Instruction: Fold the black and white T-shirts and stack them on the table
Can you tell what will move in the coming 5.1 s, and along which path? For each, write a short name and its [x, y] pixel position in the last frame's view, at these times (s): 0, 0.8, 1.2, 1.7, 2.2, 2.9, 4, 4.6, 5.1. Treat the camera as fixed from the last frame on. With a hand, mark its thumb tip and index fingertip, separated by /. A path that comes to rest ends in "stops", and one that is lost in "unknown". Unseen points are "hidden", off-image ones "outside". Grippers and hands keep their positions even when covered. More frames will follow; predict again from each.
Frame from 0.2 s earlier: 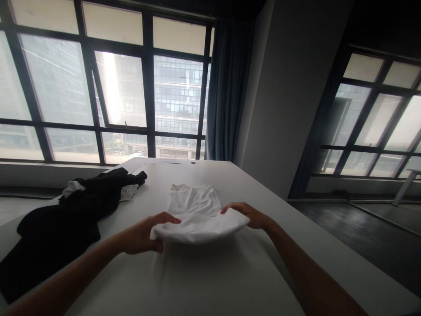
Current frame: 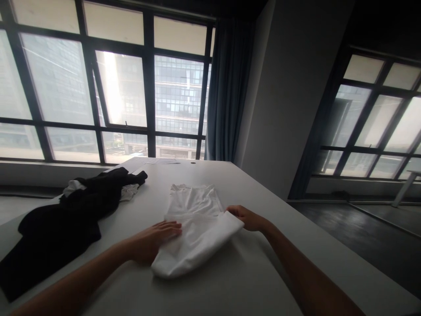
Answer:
folded white T-shirt: [196, 228] [198, 225] [199, 223] [199, 223] [199, 220] [201, 224] hidden [278, 206] [280, 208]
left hand: [168, 257]/[183, 233] [176, 217]/[169, 206] [171, 220]/[170, 205] [192, 239]/[192, 221] [194, 211]/[188, 201] [198, 235]/[193, 218] [172, 228]/[172, 217] [172, 228]/[172, 217] [153, 208]/[153, 202]
right hand: [225, 219]/[224, 221] [220, 211]/[222, 205] [224, 219]/[221, 208] [200, 227]/[200, 215] [202, 209]/[206, 200] [205, 208]/[210, 201] unknown

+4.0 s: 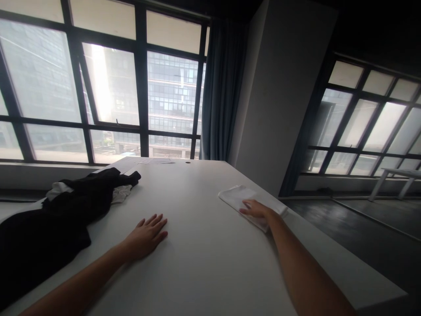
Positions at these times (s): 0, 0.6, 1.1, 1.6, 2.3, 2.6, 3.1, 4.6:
black T-shirt with pink lettering: [89, 193] [89, 193] [89, 193] [83, 197] [136, 208] [156, 215] [174, 221] [176, 207]
left hand: [168, 231]/[168, 220] [168, 231]/[168, 220] [148, 210]/[148, 205] [123, 190]/[124, 187] [143, 226]/[144, 216] [169, 228]/[173, 225] [173, 234]/[172, 233] [114, 201]/[123, 193]

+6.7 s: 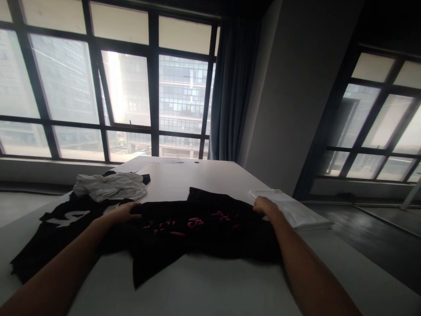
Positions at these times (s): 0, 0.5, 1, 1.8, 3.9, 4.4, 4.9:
black T-shirt with pink lettering: [194, 230] [191, 232] [190, 233] [191, 221] [191, 208] [193, 211] [194, 229]
right hand: [254, 215]/[252, 213] [236, 203]/[233, 197] [240, 198]/[235, 197] [224, 209]/[231, 200] [257, 204]/[259, 203] [262, 220]/[259, 212] [275, 227]/[277, 222]

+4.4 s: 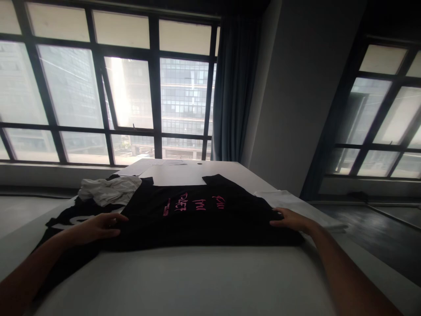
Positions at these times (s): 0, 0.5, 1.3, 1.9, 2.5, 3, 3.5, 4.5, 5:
black T-shirt with pink lettering: [196, 215] [198, 234] [194, 231] [196, 231] [197, 229] [195, 231] [192, 232] [199, 230] [197, 230]
left hand: [119, 232]/[127, 223] [104, 244]/[118, 231] unknown
right hand: [269, 223]/[265, 214] [284, 231]/[286, 225] [259, 198]/[263, 198] [260, 207]/[263, 206] [262, 211]/[260, 207] [264, 212]/[263, 210] [263, 212]/[268, 209] [281, 223]/[278, 223] [262, 214]/[265, 208]

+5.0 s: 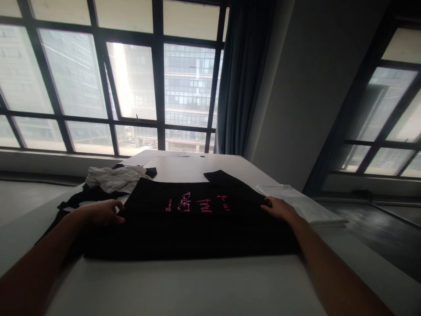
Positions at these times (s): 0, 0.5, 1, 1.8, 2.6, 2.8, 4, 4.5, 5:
black T-shirt with pink lettering: [199, 219] [197, 218] [197, 221] [195, 217] [195, 226] [201, 225] stops
left hand: [123, 221]/[123, 215] [121, 223]/[122, 213] [150, 191]/[146, 187] [141, 175]/[143, 173] [130, 208]/[133, 208] [131, 208]/[132, 207] [125, 219]/[119, 214] [115, 228]/[107, 230] [101, 239]/[97, 242]
right hand: [263, 207]/[266, 201] [263, 197]/[265, 194] [242, 185]/[245, 189] [247, 180]/[245, 177] [248, 191]/[248, 182] [270, 203]/[261, 190] [285, 226]/[292, 223] [289, 218]/[291, 221] [309, 231]/[302, 226]

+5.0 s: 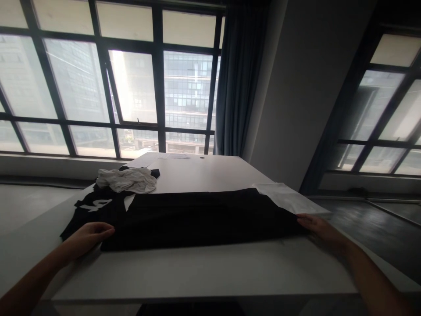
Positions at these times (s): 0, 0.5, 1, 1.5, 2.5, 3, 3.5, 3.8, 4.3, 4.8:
black T-shirt with pink lettering: [203, 219] [203, 218] [205, 222] [201, 223] [199, 222] [200, 224] stops
left hand: [120, 229]/[114, 232] [112, 231]/[112, 226] [115, 244]/[115, 239] [119, 241]/[118, 234] [134, 207]/[138, 204] [134, 208]/[135, 204] unknown
right hand: [295, 220]/[291, 218] [303, 217]/[297, 215] unknown

